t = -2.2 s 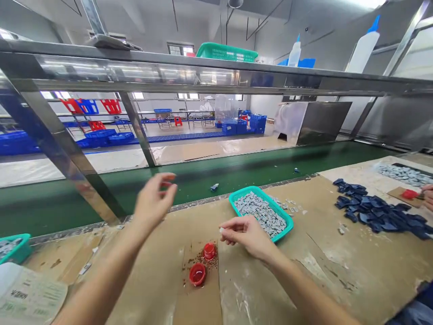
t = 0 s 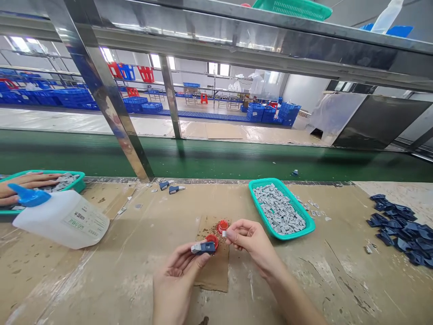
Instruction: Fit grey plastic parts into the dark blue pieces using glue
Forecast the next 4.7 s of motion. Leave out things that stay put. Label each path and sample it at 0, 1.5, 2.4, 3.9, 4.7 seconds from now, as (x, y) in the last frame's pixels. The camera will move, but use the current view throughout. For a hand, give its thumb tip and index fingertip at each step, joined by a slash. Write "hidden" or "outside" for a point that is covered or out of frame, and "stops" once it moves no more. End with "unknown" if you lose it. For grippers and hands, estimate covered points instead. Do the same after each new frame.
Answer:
dark blue piece with grey tip: (204, 247) (215, 232) (217, 163) (175, 160) (175, 160)
dark blue piece with grey tip: (295, 172) (295, 172) (295, 172) hidden (181, 248)
small grey plastic part: (224, 234) (213, 243) hidden hidden hidden
left hand: (209, 254)/(200, 244) (211, 236)/(206, 222) (211, 167)/(217, 157) unknown
right hand: (226, 230)/(227, 234) (255, 213)/(249, 214) (272, 217)/(267, 217) (232, 219)/(233, 223) (226, 220)/(230, 226)

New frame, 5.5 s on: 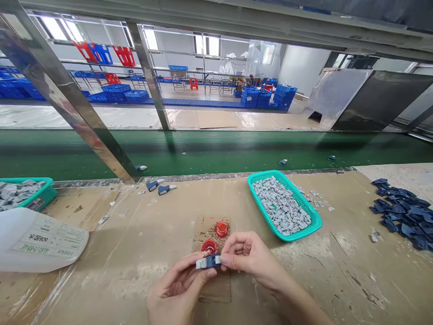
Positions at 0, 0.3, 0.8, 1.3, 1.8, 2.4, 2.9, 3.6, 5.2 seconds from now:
dark blue piece with grey tip: (208, 262) (212, 263) (191, 207) (196, 166) (176, 168) stops
dark blue piece with grey tip: (283, 162) (283, 162) (283, 162) (283, 162) (274, 152) (220, 199) (146, 271) (198, 262) (215, 172)
small grey plastic part: (218, 260) (220, 264) (206, 208) hidden hidden hidden hidden hidden hidden
small grey plastic part: hidden hidden hidden hidden hidden (256, 211) (225, 226) (225, 240) (208, 175)
left hand: (215, 267)/(202, 256) (220, 273)/(211, 260) (214, 216)/(205, 199) (206, 168)/(210, 158) (254, 159)/(250, 152) (200, 201)/(197, 192) (148, 281)/(141, 253) (210, 260)/(199, 249) (210, 177)/(213, 169)
right hand: (219, 263)/(223, 259) (218, 266)/(220, 256) (283, 202)/(280, 199) (280, 209)/(277, 209) (282, 199)/(274, 188) (259, 213)/(256, 213) (225, 225)/(229, 228) (227, 237)/(230, 242) (275, 210)/(275, 209)

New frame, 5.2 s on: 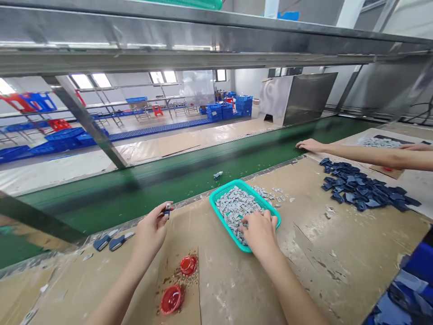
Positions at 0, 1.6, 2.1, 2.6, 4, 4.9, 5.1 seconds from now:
dark blue piece with grey tip: (166, 210) (129, 216) stops
dark blue piece with grey tip: (218, 175) hidden hidden outside (191, 303) (187, 270) (163, 241)
small grey plastic part: hidden hidden (218, 218) (186, 268) outside (165, 300) (148, 258)
right hand: (243, 225)/(242, 224) (240, 214)/(240, 215) (216, 221)/(218, 221) (180, 267)/(191, 266) outside/(173, 311) (183, 272)/(185, 282) (239, 216)/(234, 213)

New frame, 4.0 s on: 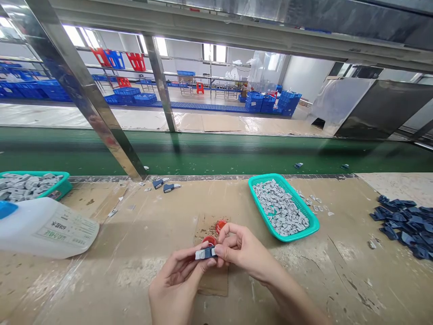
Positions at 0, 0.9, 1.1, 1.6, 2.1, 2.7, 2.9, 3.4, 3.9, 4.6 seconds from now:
dark blue piece with grey tip: (206, 254) (203, 230) (188, 200) (197, 168) (171, 170) stops
dark blue piece with grey tip: (298, 165) (298, 165) (298, 165) (298, 165) (288, 151) (272, 146) (261, 160) (178, 251) (193, 243) (220, 240)
small grey plastic part: (214, 252) (211, 238) (199, 203) hidden hidden hidden hidden hidden hidden hidden
small grey plastic part: hidden hidden hidden hidden hidden (258, 195) (245, 207) (225, 225) (224, 224) (218, 245)
left hand: (212, 256)/(201, 251) (213, 240)/(207, 222) (204, 203)/(205, 192) (210, 167)/(214, 162) (262, 161)/(260, 158) (244, 156)/(239, 155) (216, 178)/(211, 172) (182, 257)/(168, 246) (201, 248)/(188, 243) (217, 250)/(208, 243)
right hand: (212, 248)/(219, 247) (234, 223)/(229, 232) (277, 202)/(271, 198) (278, 205)/(270, 202) (281, 204)/(270, 198) (266, 194)/(262, 197) (248, 206)/(245, 211) (224, 221)/(227, 227) (225, 222)/(227, 229) (219, 242)/(224, 242)

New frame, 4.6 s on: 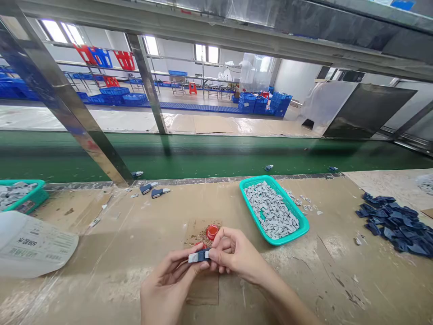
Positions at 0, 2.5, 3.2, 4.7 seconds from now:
dark blue piece with grey tip: (200, 256) (160, 172) stops
dark blue piece with grey tip: (269, 167) (149, 238) (165, 263) (199, 259)
small grey plastic part: hidden (233, 224) (213, 230) (207, 259)
left hand: (205, 260)/(196, 252) (171, 240)/(157, 227) (179, 263)/(165, 252) (207, 263)/(199, 250)
right hand: (207, 252)/(214, 250) (236, 228)/(235, 228) (213, 228)/(216, 232) (203, 263)/(213, 252)

